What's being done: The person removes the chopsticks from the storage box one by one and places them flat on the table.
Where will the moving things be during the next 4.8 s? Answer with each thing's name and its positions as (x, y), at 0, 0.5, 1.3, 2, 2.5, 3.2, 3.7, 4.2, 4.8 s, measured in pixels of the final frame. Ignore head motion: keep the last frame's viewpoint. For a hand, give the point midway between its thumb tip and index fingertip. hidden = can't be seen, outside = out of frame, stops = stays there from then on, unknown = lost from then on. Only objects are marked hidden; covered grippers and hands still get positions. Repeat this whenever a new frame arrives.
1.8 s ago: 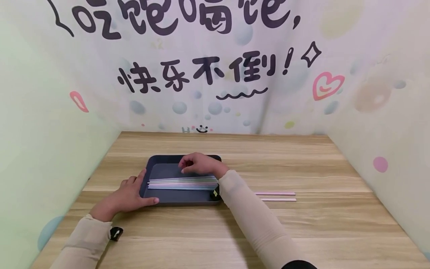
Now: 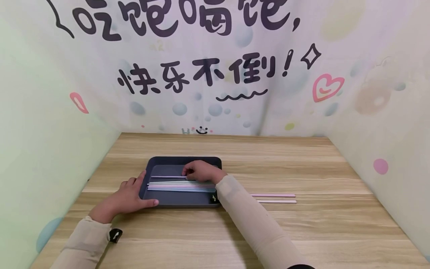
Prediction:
purple chopstick: (184, 177) (184, 176) (184, 174) (184, 166) (203, 170) (238, 174) (253, 178) (260, 184) (260, 189)
right hand: (184, 177) (185, 177) (183, 174) (185, 167) (204, 171) (237, 175) (252, 179) (261, 185) (260, 189)

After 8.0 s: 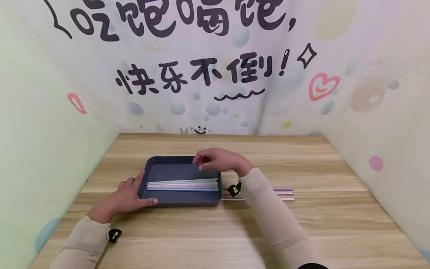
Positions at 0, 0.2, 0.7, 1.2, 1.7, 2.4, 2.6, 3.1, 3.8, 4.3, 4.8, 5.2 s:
pale green chopstick: (183, 180) (183, 180) (183, 180) (183, 180) (183, 180) (183, 178) (183, 178) (183, 178) (182, 174) (184, 173) (187, 168) (200, 166)
right hand: (196, 167) (190, 167) (183, 168) (184, 177) (185, 178) (185, 177) (185, 178) (185, 177) (184, 175) (184, 173) (189, 168) (202, 167)

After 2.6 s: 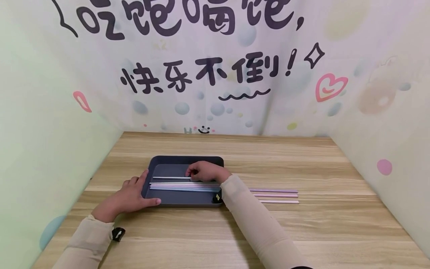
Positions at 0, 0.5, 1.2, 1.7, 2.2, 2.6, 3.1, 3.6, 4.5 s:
pale green chopstick: (187, 178) (187, 178) (186, 175) (187, 173) (191, 168) (204, 167) (230, 169) (257, 174) (263, 183)
right hand: (188, 178) (188, 177) (187, 175) (188, 173) (193, 168) (206, 167) (231, 170) (256, 174) (265, 185)

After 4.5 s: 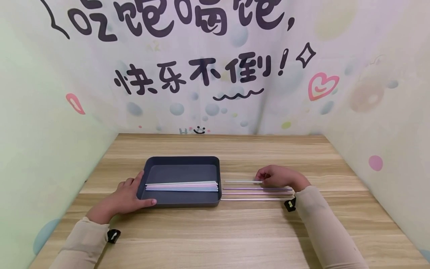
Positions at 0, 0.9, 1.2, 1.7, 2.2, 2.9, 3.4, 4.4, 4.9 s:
right hand: (259, 183) (259, 184) (258, 184) (258, 184) (258, 183) (238, 172) (216, 167) (186, 172) (184, 180)

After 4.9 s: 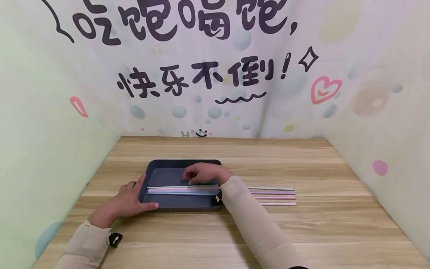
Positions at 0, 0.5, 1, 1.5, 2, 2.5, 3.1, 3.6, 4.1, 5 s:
pale green chopstick: (183, 187) (183, 187) (183, 187) (183, 185) (184, 183) (184, 183) (184, 182) (184, 179) (185, 175) (209, 167)
right hand: (186, 183) (185, 186) (186, 185) (186, 183) (187, 183) (186, 183) (187, 183) (187, 180) (188, 175) (212, 168)

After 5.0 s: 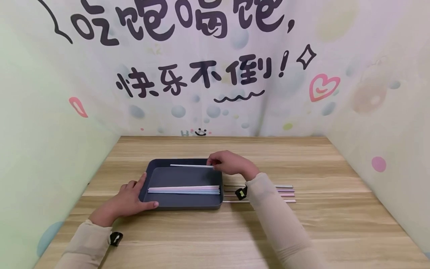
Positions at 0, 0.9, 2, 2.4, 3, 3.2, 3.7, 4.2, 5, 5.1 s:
pale green chopstick: (208, 166) (247, 168) (260, 180) stops
right hand: (211, 167) (249, 168) (262, 181) (262, 181) (263, 180) (261, 176) (243, 171) (222, 169) (198, 171) (196, 172)

